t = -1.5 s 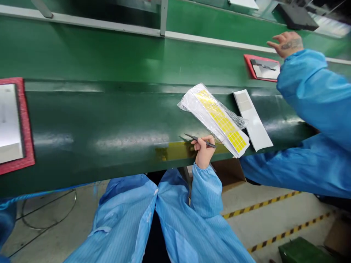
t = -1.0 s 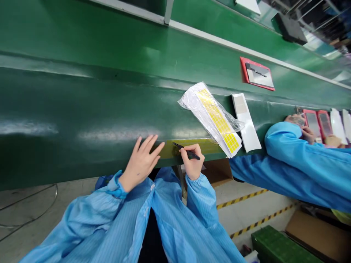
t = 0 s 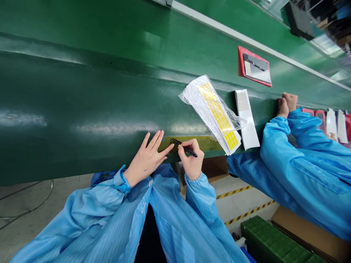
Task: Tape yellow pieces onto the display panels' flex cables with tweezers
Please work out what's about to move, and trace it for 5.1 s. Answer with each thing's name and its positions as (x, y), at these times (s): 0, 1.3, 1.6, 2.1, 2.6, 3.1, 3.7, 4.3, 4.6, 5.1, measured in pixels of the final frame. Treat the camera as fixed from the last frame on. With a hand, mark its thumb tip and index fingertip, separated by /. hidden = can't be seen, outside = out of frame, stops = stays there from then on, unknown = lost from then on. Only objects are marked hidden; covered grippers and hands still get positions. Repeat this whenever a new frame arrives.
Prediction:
black tweezers: (185, 148) (199, 130) (200, 133) (199, 131) (201, 132) (202, 132) (204, 130) (204, 130) (197, 143) (191, 153)
display panel on red bubble wrap: (256, 67) (256, 67) (256, 67) (256, 67) (256, 67) (256, 67) (224, 36) (160, 92) (165, 122) (164, 121)
small yellow tape piece: hidden (187, 123) (185, 124) (183, 122) (185, 124) (191, 125) (192, 124) (194, 122) (177, 134) (166, 147)
left hand: (166, 156)/(175, 144) (164, 154)/(171, 144) (153, 152)/(157, 155) (154, 154)/(154, 160) (164, 151)/(167, 146) (212, 73)/(214, 66) (168, 33)/(178, 40) (167, 143)/(173, 139) (168, 161)/(178, 157) (148, 152)/(153, 148)
right hand: (181, 146)/(182, 148) (202, 131)/(205, 135) (202, 132)/(203, 135) (201, 129)/(201, 132) (203, 131)/(202, 134) (206, 132)/(204, 135) (208, 131)/(206, 135) (207, 132)/(208, 134) (195, 141)/(200, 141) (186, 149)/(192, 150)

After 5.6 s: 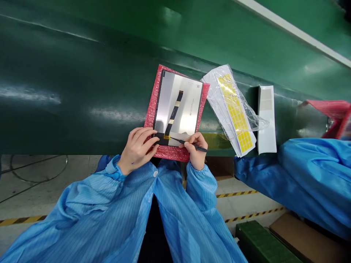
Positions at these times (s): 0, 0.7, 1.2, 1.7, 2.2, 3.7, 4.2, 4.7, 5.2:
black tweezers: (190, 145) (189, 144) (189, 145) (189, 145) (189, 145) (213, 141) (214, 141) (212, 140) (208, 145)
display panel on red bubble wrap: (177, 110) (178, 109) (180, 110) (179, 109) (179, 110) (193, 112) hidden hidden hidden
left hand: (156, 143)/(160, 140) (155, 144)/(161, 140) (155, 144)/(161, 141) (155, 143)/(164, 136) (158, 145)/(170, 137) (161, 108)/(155, 101) unknown
right hand: (185, 141)/(191, 144) (184, 141)/(190, 143) (184, 141)/(189, 143) (183, 141)/(189, 143) (182, 141)/(187, 143) (211, 137)/(216, 140) (210, 136)/(215, 139) (208, 136)/(213, 139) (202, 140)/(206, 143)

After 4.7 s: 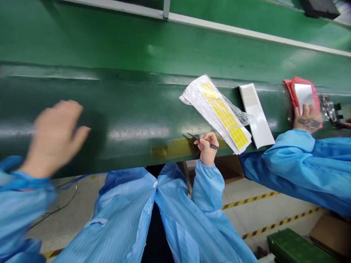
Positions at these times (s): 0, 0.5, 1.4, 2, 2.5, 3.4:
black tweezers: (203, 142) (200, 147) (176, 148) (175, 148) (177, 147) (132, 184)
small yellow tape piece: hidden hidden (161, 142) (161, 142) (161, 142) (80, 195)
left hand: (109, 135)/(111, 115) (163, 162)/(170, 149) (161, 160)/(165, 149) stops
right hand: (199, 139)/(204, 140) (194, 143)/(198, 145) (171, 145)/(172, 148) (170, 146)/(172, 149) (171, 144)/(173, 146) (126, 182)/(136, 176)

